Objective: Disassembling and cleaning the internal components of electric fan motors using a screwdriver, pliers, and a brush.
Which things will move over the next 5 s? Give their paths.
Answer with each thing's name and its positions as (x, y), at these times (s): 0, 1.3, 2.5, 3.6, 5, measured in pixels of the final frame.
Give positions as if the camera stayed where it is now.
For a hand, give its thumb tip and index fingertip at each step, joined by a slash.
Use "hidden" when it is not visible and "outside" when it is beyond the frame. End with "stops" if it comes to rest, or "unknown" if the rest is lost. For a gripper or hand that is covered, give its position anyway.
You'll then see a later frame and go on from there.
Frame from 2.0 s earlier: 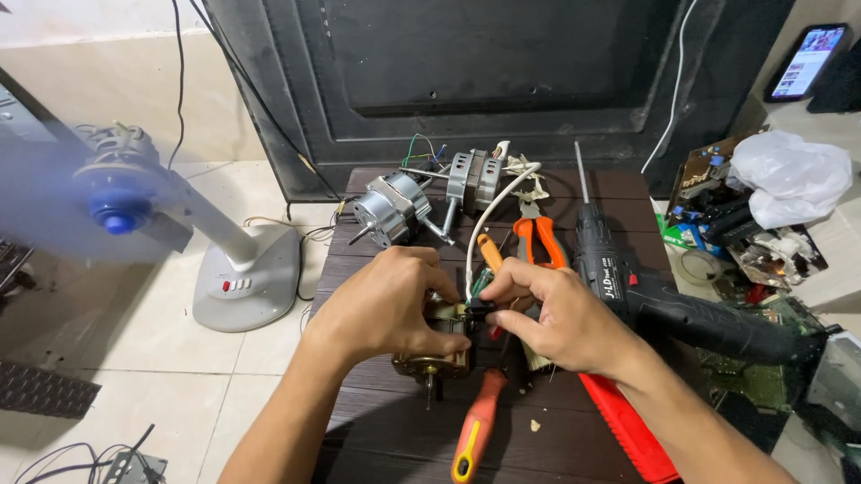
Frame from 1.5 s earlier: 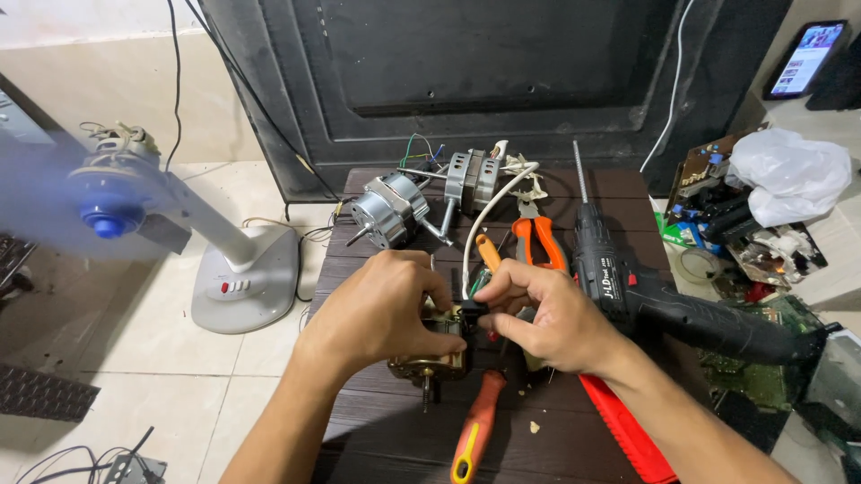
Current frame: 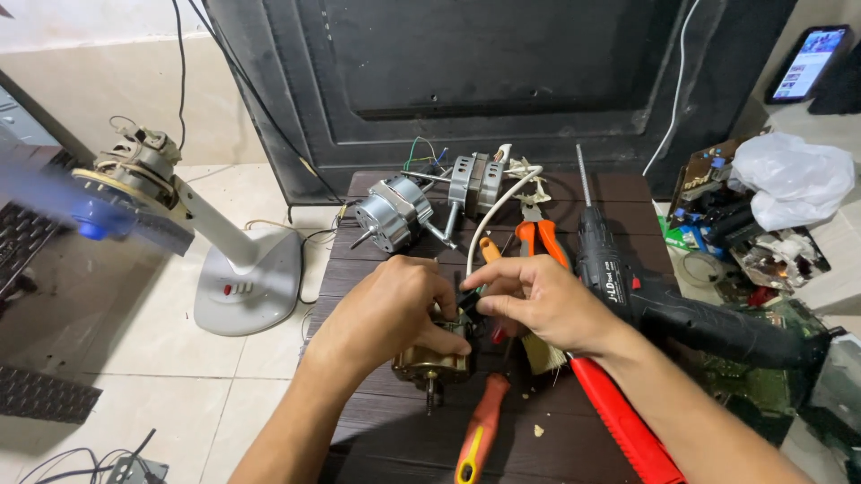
small black capacitor: (471, 302) (475, 308) (481, 326) (477, 337) (479, 355)
left hand: (457, 352)/(442, 322) (455, 350)/(445, 324) (470, 353)/(445, 327) (471, 372)/(437, 316) (467, 370)/(407, 309)
right hand: (484, 306)/(470, 288) (477, 318)/(467, 308) (482, 352)/(469, 308) (486, 362)/(466, 333) (474, 368)/(459, 350)

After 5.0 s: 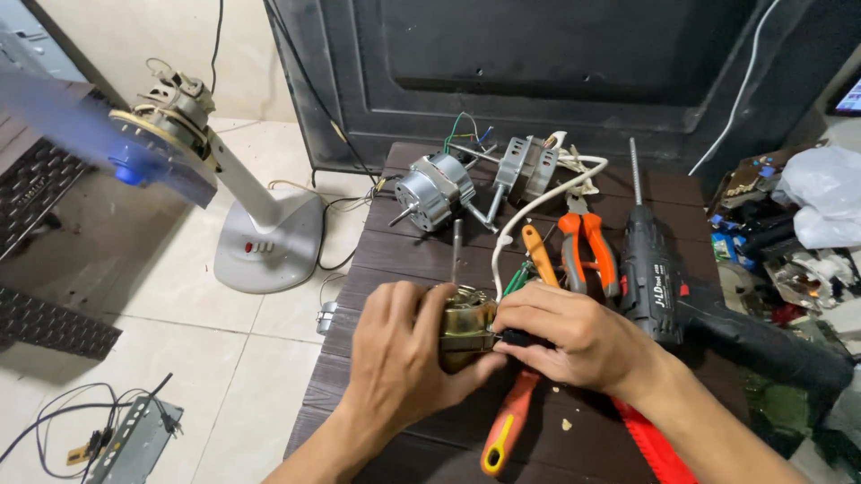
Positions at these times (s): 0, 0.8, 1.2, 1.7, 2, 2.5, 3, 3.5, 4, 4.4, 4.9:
small black capacitor: (518, 337) (517, 329) (515, 326) hidden hidden hidden hidden hidden hidden (502, 324) (505, 303)
left hand: (503, 351)/(448, 283) (484, 350)/(474, 294) (485, 348)/(473, 298) (487, 350)/(472, 301) (487, 353)/(475, 303) (483, 350)/(476, 306) (483, 351)/(477, 309) (486, 348)/(475, 308) (479, 349)/(463, 294) (485, 348)/(458, 289) (447, 341)/(459, 278)
right hand: (510, 350)/(498, 330) (519, 345)/(506, 322) (518, 343)/(502, 316) (519, 351)/(508, 331) (522, 354)/(511, 334) (522, 361)/(506, 339) (527, 356)/(503, 338) (529, 362)/(506, 340) (517, 353)/(500, 330) (518, 338)/(494, 319) (506, 331)/(503, 284)

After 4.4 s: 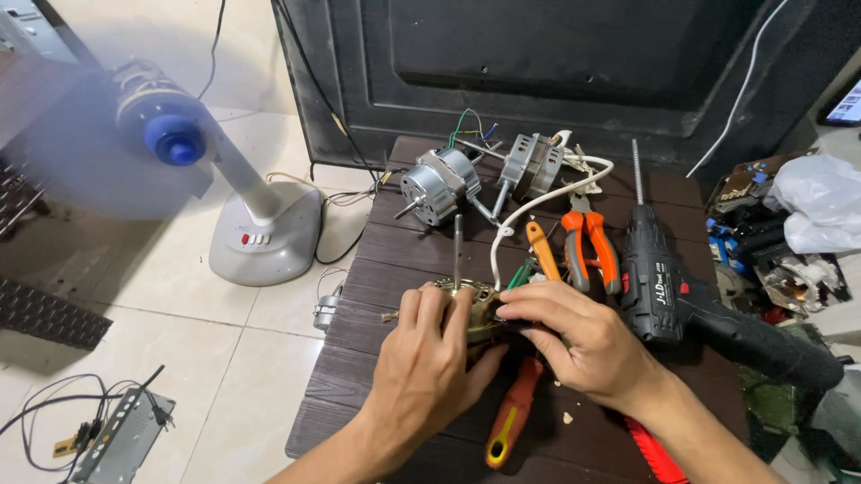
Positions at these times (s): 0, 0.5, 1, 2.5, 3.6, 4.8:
brass fan motor: (465, 319) (471, 318) (474, 322) (484, 330) (470, 334) (452, 309)
small black capacitor: (513, 320) (516, 300) (516, 307) (512, 309) (503, 304) (464, 266)
left hand: (495, 344)/(471, 284) (458, 337)/(472, 273) (470, 327)/(480, 306) (487, 326)/(501, 307) (488, 376)/(488, 304) (473, 331)/(444, 278)
right hand: (528, 335)/(505, 316) (516, 328)/(515, 281) (515, 326)/(510, 294) (524, 325)/(525, 308) (519, 317)/(511, 298) (699, 337)/(700, 258)

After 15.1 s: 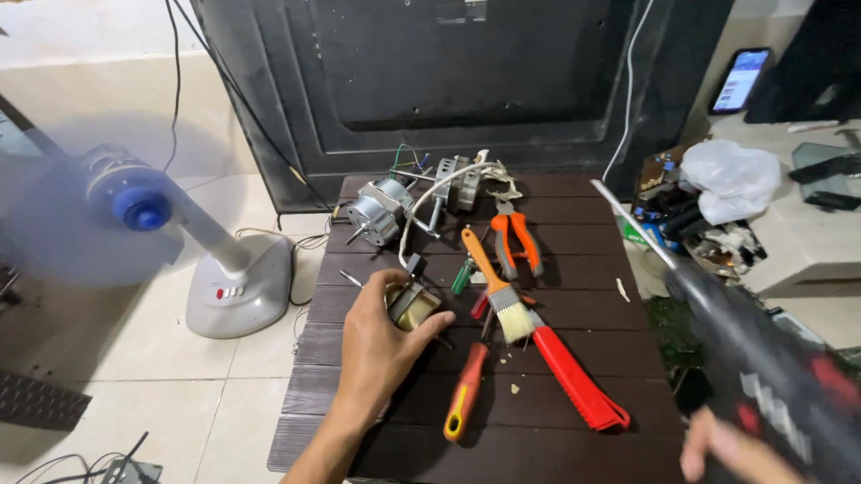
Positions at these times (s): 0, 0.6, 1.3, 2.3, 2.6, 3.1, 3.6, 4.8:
brass fan motor: (412, 305) (399, 308) (408, 303) (425, 222) (430, 228) (424, 236) (425, 237) (412, 243)
small black capacitor: (416, 265) (416, 265) (409, 260) (487, 240) (494, 235) (492, 248) (493, 247) (467, 258)
black cordless drill: (767, 376) (620, 245) (617, 255) (603, 247) stops
left hand: (449, 318)/(405, 281) (438, 338)/(393, 282) (433, 339)/(395, 293) (453, 237)/(470, 227) (453, 251)/(351, 177) (457, 265)/(410, 197) (455, 266)/(409, 199) (427, 278)/(403, 216)
right hand: (830, 407)/(781, 415) (628, 226)/(607, 236) (598, 266)/(613, 310) (457, 268)/(474, 215) (463, 261)/(479, 211) (458, 273)/(481, 225) (456, 272)/(482, 225) (496, 285)/(506, 262)

